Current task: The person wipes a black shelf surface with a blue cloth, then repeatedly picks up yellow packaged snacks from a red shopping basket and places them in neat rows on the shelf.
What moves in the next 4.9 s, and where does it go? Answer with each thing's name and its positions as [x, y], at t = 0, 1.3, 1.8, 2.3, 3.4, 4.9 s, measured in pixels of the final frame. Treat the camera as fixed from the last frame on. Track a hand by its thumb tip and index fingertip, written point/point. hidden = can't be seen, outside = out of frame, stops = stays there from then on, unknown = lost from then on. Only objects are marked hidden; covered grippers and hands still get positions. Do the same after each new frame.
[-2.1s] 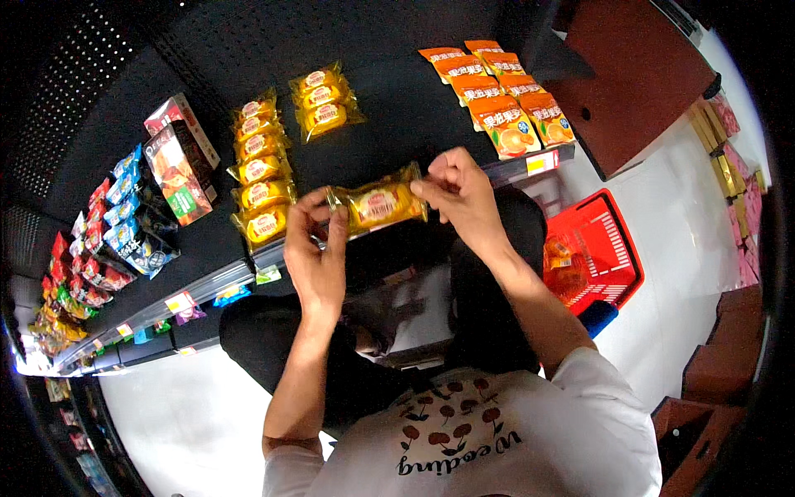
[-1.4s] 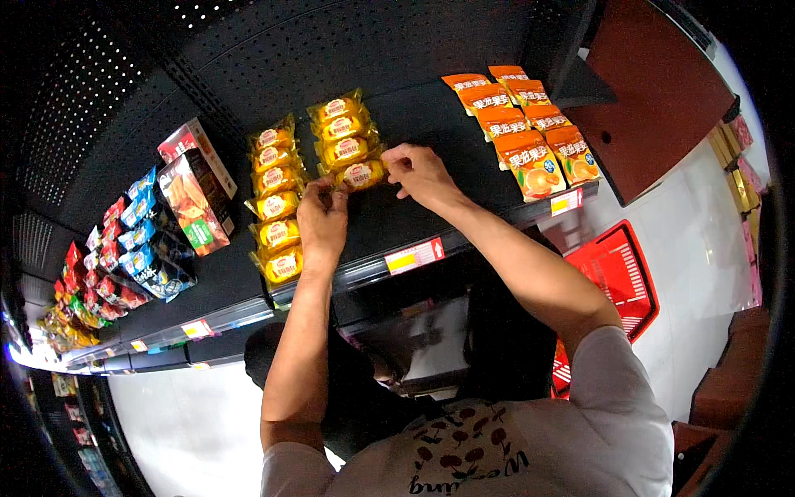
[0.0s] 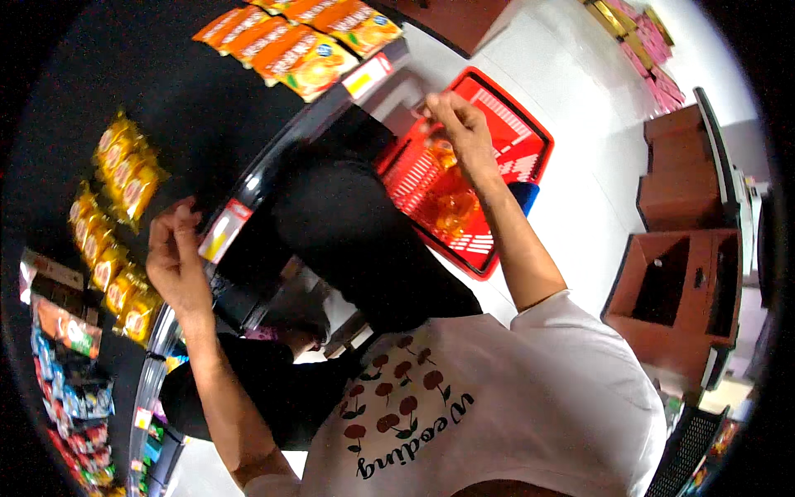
yellow packaged snack cake: hidden [458, 156] [332, 245] [254, 278] [172, 238] [159, 206]
left hand: [182, 214]/[192, 213] [264, 217]/[264, 212] [329, 280]/[281, 228] [274, 301]/[218, 283] [160, 273]/[161, 277] [158, 233]/[153, 233]
right hand: [433, 104]/[423, 111] [487, 148]/[436, 128] [389, 205]/[281, 206] [303, 259]/[262, 232] [196, 203]/[200, 185] [179, 179]/[176, 170]

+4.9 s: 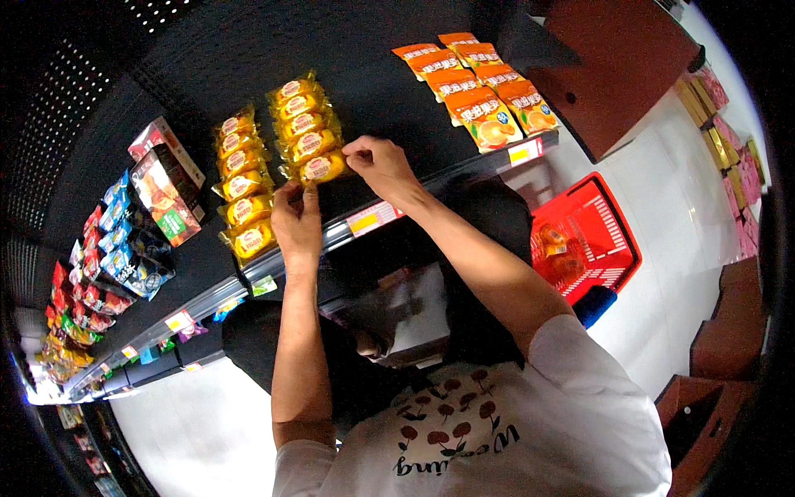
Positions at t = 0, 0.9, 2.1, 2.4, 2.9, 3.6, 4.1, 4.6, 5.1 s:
yellow packaged snack cake: hidden [520, 294] [509, 259] [430, 263] [401, 276] [330, 206] [330, 200] stops
left hand: [309, 187]/[301, 186] [366, 223]/[360, 205] [478, 298]/[486, 250] [416, 287]/[411, 266] [377, 294]/[394, 286] [303, 227]/[295, 233] [310, 217]/[304, 213] [311, 217]/[301, 210] [399, 242]/[400, 238]
right hand: [349, 156]/[348, 149] [526, 277]/[524, 270] [536, 247]/[521, 193] [480, 252]/[457, 235] [437, 264]/[430, 255] [366, 200]/[376, 193] [363, 193]/[371, 186] [371, 188]/[379, 177] [524, 280]/[523, 268]

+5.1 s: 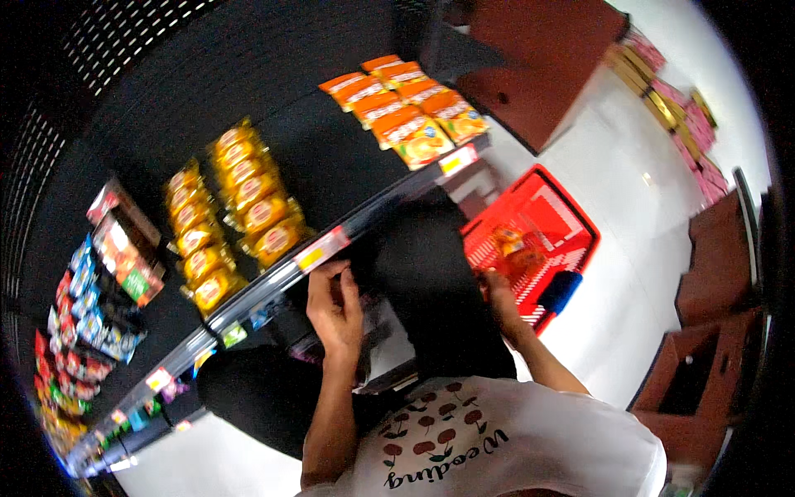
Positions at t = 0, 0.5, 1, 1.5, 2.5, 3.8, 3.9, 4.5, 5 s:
red shopping basket: [532, 246] [533, 242] [545, 220] [535, 220] [555, 210] [557, 195] stops
yellow packaged snack cake: hidden hidden hidden hidden hidden [505, 251] [510, 250] [522, 179] [443, 159]
left hand: [343, 273]/[344, 269] [386, 304]/[387, 302] [380, 323]/[379, 320] [343, 323]/[340, 319] [438, 336]/[437, 321] [411, 248]/[411, 243] [415, 243]/[416, 238] [474, 182]/[467, 168] [453, 172]/[426, 161]
right hand: [482, 283]/[479, 273] [478, 273]/[481, 272] [498, 248]/[506, 250] [515, 276]/[516, 268] [492, 266]/[487, 248] [510, 246]/[511, 241] [514, 244]/[511, 241] [549, 166]/[519, 181] [480, 140]/[445, 148]

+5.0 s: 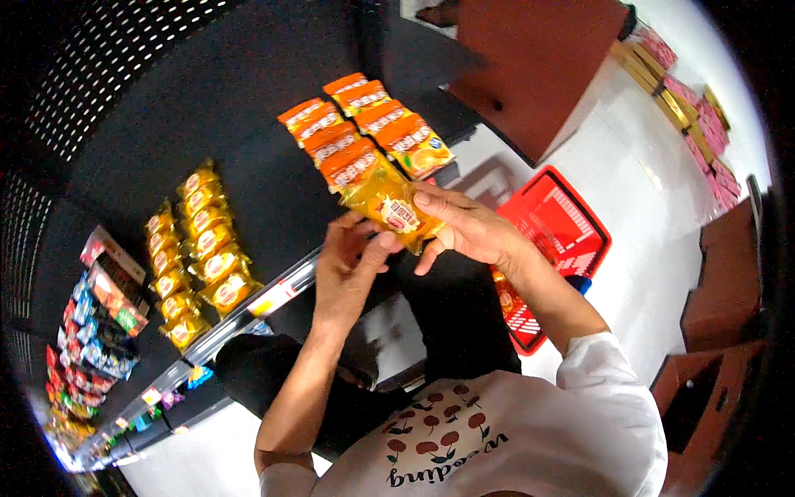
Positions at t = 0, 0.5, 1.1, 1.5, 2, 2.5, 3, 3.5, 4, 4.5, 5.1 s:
yellow packaged snack cake: [393, 209] [305, 206] [259, 163] [251, 153] [252, 147] stops
yellow packaged snack cake: hidden hidden hidden hidden hidden hidden hidden hidden [501, 275] [521, 253] [464, 277]
left hand: [389, 235]/[370, 214] [319, 227]/[325, 218] [244, 186]/[226, 185] [235, 169]/[235, 166] [240, 159]/[236, 160] [242, 157]/[231, 152] [295, 183]/[293, 166] [344, 234]/[345, 223] [356, 276]/[360, 266] [370, 279]/[373, 267] [429, 283]/[424, 259]
right hand: [425, 193]/[394, 195] [326, 206]/[314, 183] [276, 140]/[287, 134] [269, 138]/[275, 139] [271, 141]/[270, 134] [268, 135]/[268, 123] [382, 132]/[367, 128] [511, 277]/[513, 270] [490, 285]/[491, 264] [527, 264]/[528, 248] [499, 292]/[470, 248]

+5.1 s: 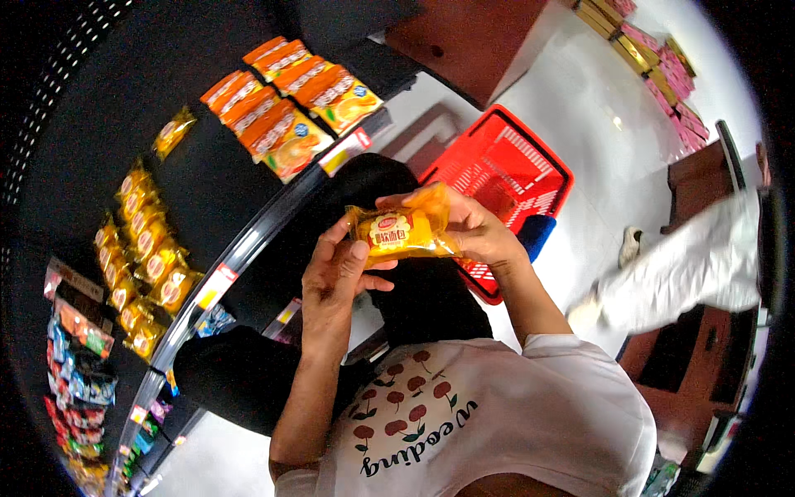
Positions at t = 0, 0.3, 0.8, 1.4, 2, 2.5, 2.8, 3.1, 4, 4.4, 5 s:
yellow packaged snack cake: [400, 230] [340, 247] [286, 248] [256, 201] [203, 160] [188, 147] [187, 147] [187, 148] [180, 147] stops
left hand: [360, 243]/[356, 217] [307, 270]/[300, 246] [268, 282]/[250, 261] [226, 260]/[201, 238] [184, 191]/[185, 184] [176, 165]/[172, 166] [177, 164]/[172, 165] [178, 164]/[172, 166] [194, 186]/[195, 179] [215, 196]/[229, 204] [261, 219]/[267, 223]
right hand: [441, 242]/[403, 196] [390, 224]/[356, 197] [328, 228]/[319, 212] [290, 159]/[286, 146] [228, 134]/[224, 131] [208, 131]/[204, 127] [207, 133]/[204, 126] [206, 134]/[204, 126] [192, 107]/[190, 107] [386, 136]/[381, 135] [440, 239]/[439, 218]

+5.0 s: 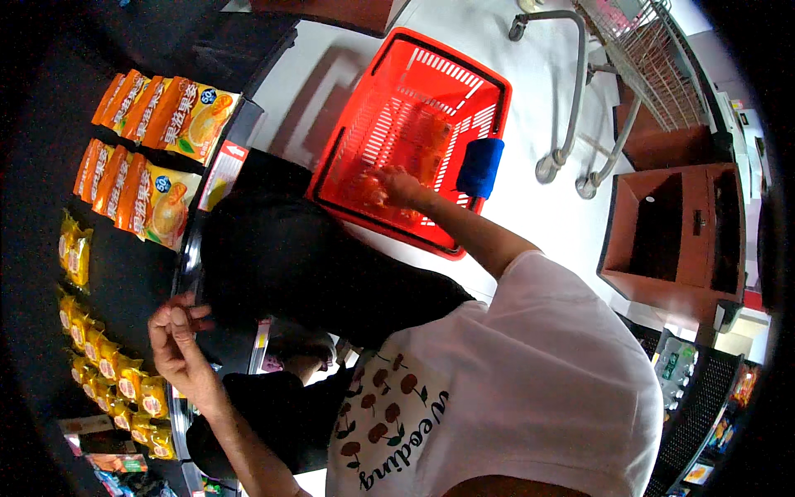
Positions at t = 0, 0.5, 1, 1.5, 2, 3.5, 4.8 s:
yellow packaged snack cake: [376, 189] [375, 180] [350, 198] [232, 338] [206, 344] [100, 256] [89, 278]
left hand: [173, 314]/[183, 308] [211, 311]/[215, 308] [337, 319]/[278, 282] [246, 371]/[222, 335] [209, 376]/[192, 354] [103, 275]/[102, 280] [144, 303]/[171, 312]
right hand: [379, 193]/[371, 172] [376, 189]/[372, 172] [355, 239]/[336, 111] [236, 288]/[226, 270] [219, 298]/[223, 285] [108, 235]/[108, 225] [397, 160]/[403, 158]

